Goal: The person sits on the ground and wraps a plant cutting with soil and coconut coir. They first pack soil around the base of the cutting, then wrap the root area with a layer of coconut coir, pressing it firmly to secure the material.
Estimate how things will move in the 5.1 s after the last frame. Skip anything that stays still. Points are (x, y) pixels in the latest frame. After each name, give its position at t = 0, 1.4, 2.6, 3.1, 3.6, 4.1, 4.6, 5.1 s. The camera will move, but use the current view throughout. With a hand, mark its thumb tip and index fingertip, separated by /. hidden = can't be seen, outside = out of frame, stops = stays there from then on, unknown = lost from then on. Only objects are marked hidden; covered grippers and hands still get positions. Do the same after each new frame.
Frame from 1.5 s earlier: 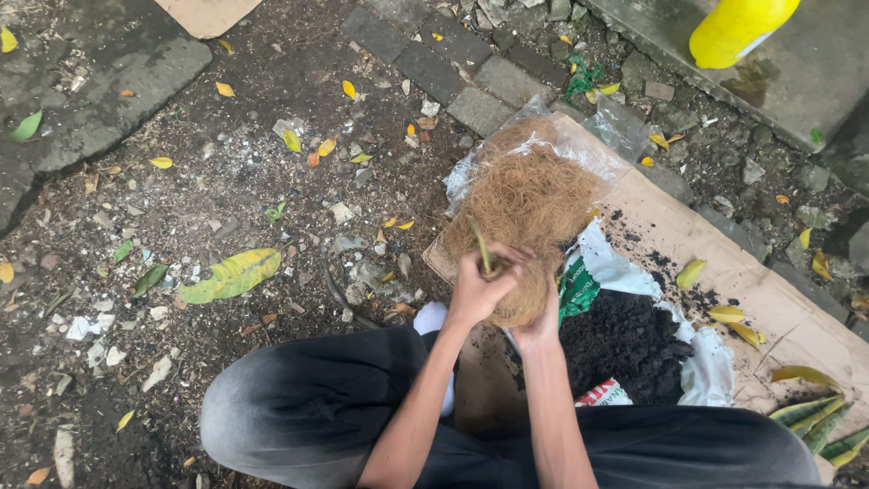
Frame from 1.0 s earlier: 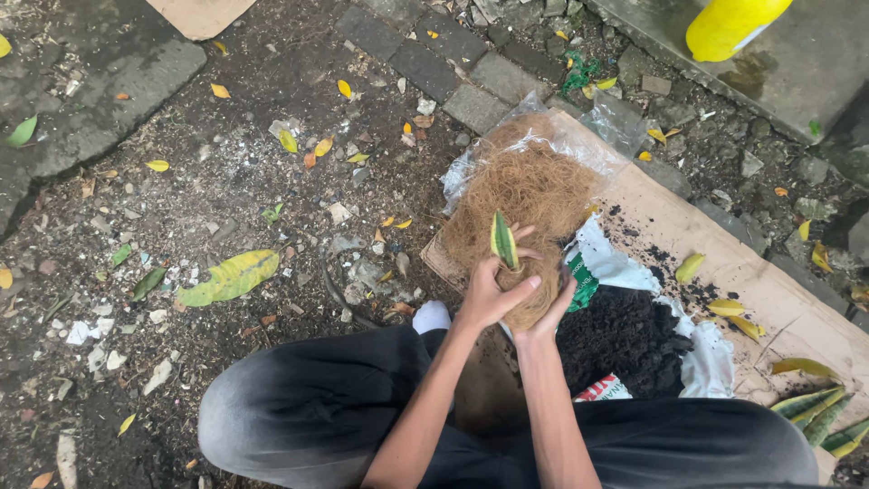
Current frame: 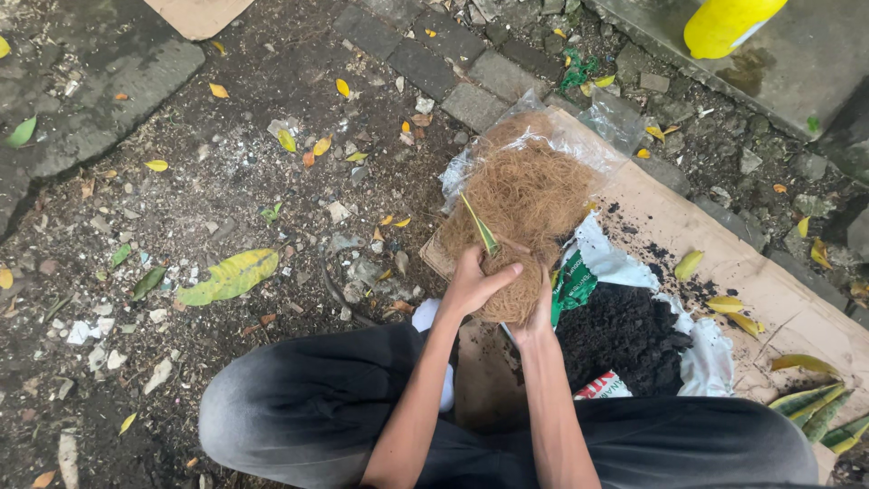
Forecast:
snake plant cutting in a coconut coir ball: (508, 285) (516, 289) (495, 278) (482, 272) (482, 273) (480, 285) (485, 292) (477, 270)
left hand: (519, 271)/(518, 253) (531, 282)/(525, 262) (495, 249)/(492, 246) (490, 251)/(480, 237) (467, 239)/(463, 237) (478, 248)/(465, 241) (496, 280)/(479, 249) (457, 244)/(461, 229)
right hand: (545, 262)/(515, 248) (555, 269)/(522, 256) (541, 259)/(510, 249) (518, 264)/(536, 252) (495, 265)/(514, 249) (511, 264)/(516, 259) (515, 257)/(514, 267) (494, 266)/(497, 239)

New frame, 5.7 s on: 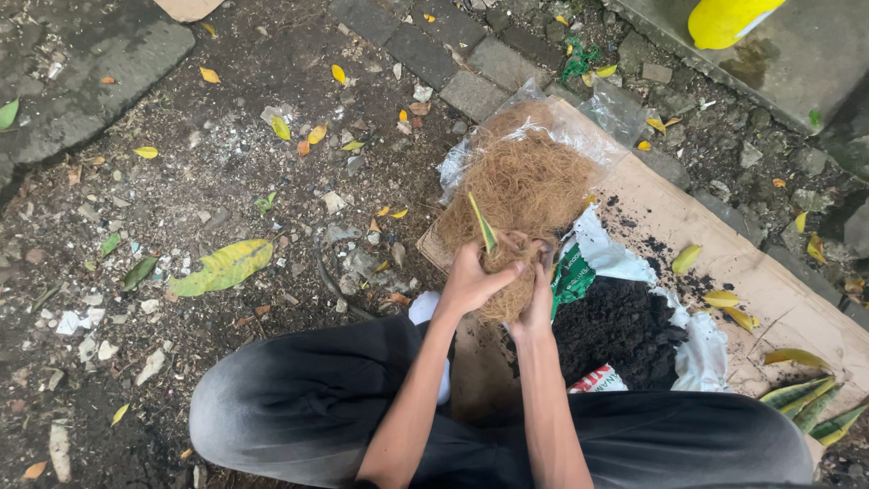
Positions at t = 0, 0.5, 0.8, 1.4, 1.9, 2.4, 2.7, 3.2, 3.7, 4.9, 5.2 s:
left hand: (519, 269)/(514, 252) (490, 249)/(485, 235) (520, 270)/(518, 254) (494, 248)/(492, 246) (500, 242)/(500, 253) (516, 255)/(506, 238) (530, 273)/(524, 258) (500, 248)/(467, 219) (526, 255)/(537, 258) (502, 259)/(510, 232) (499, 264)/(510, 244)
right hand: (536, 260)/(535, 241) (544, 264)/(521, 252) (559, 257)/(522, 242) (554, 255)/(552, 245) (531, 259)/(531, 241) (532, 255)/(538, 247) (546, 260)/(516, 250) (529, 260)/(508, 261) (548, 263)/(519, 250) (541, 261)/(555, 247) (544, 258)/(537, 240)

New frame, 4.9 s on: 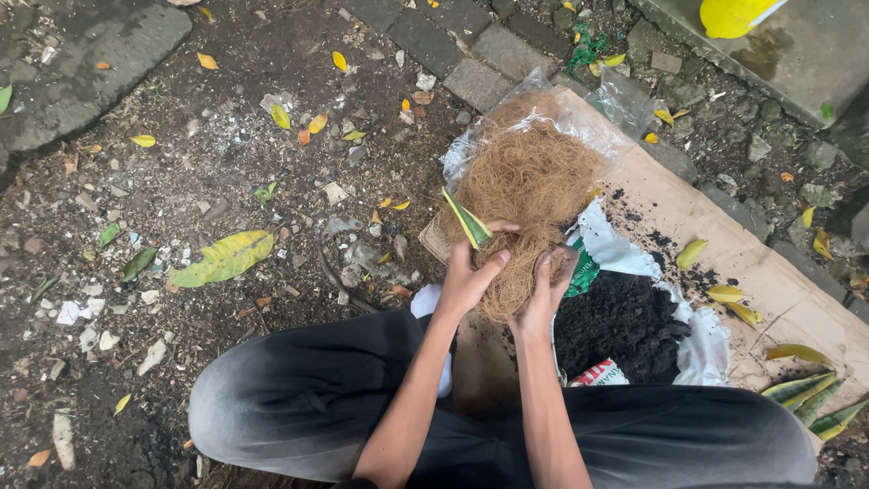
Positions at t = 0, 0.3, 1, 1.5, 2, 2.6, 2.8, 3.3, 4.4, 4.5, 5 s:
snake plant cutting in a coconut coir ball: (508, 276) (504, 277) (506, 278) (507, 282) (493, 271) (513, 299) (503, 291) (498, 275) (493, 258) (507, 263) (488, 268)
left hand: (506, 257)/(514, 229) (503, 262)/(514, 241) (513, 264)/(512, 245) (521, 283)/(522, 249) (494, 245)/(488, 232) (532, 292)/(526, 279) (505, 261)/(503, 261) (493, 243)/(492, 228) (492, 240)/(485, 230) (506, 246)/(495, 225) (475, 228)/(474, 226)
right hand: (546, 258)/(560, 244) (549, 255)/(542, 236) (554, 256)/(553, 248) (540, 251)/(537, 248) (519, 252)/(520, 238) (546, 259)/(529, 247) (554, 250)/(531, 244) (536, 248)/(515, 247) (519, 251)/(509, 245) (551, 247)/(524, 242) (538, 240)/(510, 237)

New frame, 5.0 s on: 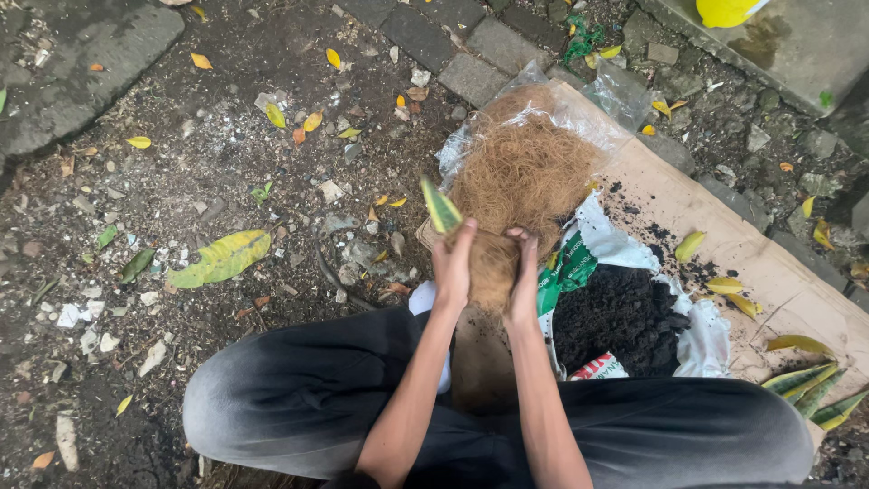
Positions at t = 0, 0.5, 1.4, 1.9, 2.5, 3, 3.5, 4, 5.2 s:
snake plant cutting in a coconut coir ball: (486, 264) (492, 258) (495, 258) (506, 264) (494, 250) (511, 281) (492, 269) (504, 280) (491, 264)
left hand: (472, 223)/(473, 221) (475, 235)/(465, 216) (508, 267)/(464, 209) (507, 280)/(482, 214) (502, 240)/(457, 199) (530, 281)/(531, 250) (489, 247)/(469, 217) (516, 251)/(513, 248) (490, 240)/(485, 251)
right hand: (537, 234)/(509, 231) (537, 239)/(530, 248) (536, 249)/(540, 242) (551, 241)/(543, 245) (535, 258)/(537, 224) (541, 254)/(516, 236) (530, 259)/(512, 242) (548, 259)/(525, 245) (539, 241)/(508, 247)

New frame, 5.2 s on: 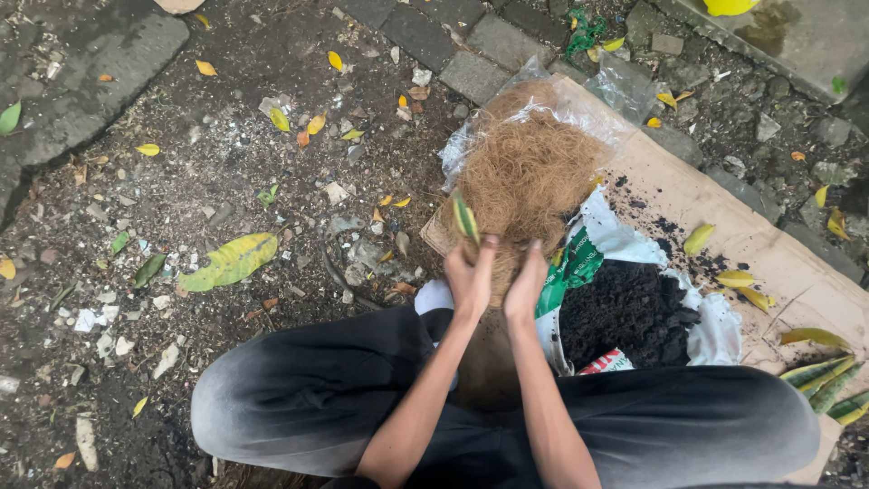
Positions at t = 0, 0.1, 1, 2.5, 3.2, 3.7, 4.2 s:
snake plant cutting in a coconut coir ball: (494, 264) (506, 268) (492, 260) (504, 270) (515, 290) (493, 265) (522, 285)
left hand: (492, 240)/(488, 251) (514, 252)/(512, 246) (510, 248)/(499, 233) (505, 246)/(503, 239) (530, 281)/(532, 269) (483, 233)/(481, 241) (540, 280)/(532, 262)
right hand: (541, 239)/(511, 246) (560, 241)/(517, 240) (531, 249)/(533, 238) (540, 261)/(516, 244) (539, 252)/(517, 246) (529, 252)/(517, 234) (548, 246)/(522, 237)

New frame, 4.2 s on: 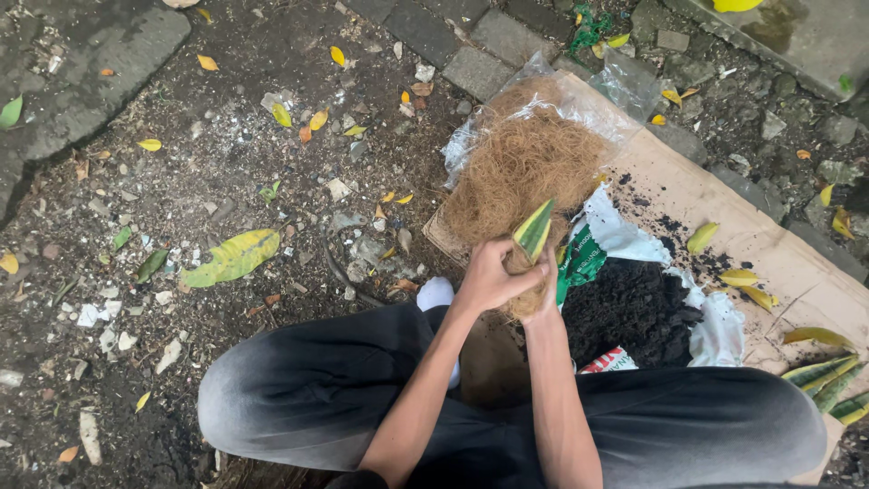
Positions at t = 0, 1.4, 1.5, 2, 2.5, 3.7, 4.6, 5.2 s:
snake plant cutting in a coconut coir ball: (524, 278) (510, 278) (509, 279) (504, 271) (500, 277) (516, 276) (497, 260) (501, 266)
left hand: (542, 274)/(534, 256) (526, 261)/(526, 255) (521, 262)/(522, 256) (505, 230)/(498, 240) (505, 232)/(504, 244) (531, 265)/(520, 255) (505, 229)/(490, 228) (513, 248)/(503, 232)
right hand: (550, 238)/(524, 230) (551, 241)/(513, 235) (547, 236)/(509, 235) (544, 242)/(515, 239) (538, 257)/(521, 242) (540, 236)/(514, 225) (540, 254)/(510, 235) (541, 252)/(507, 240)

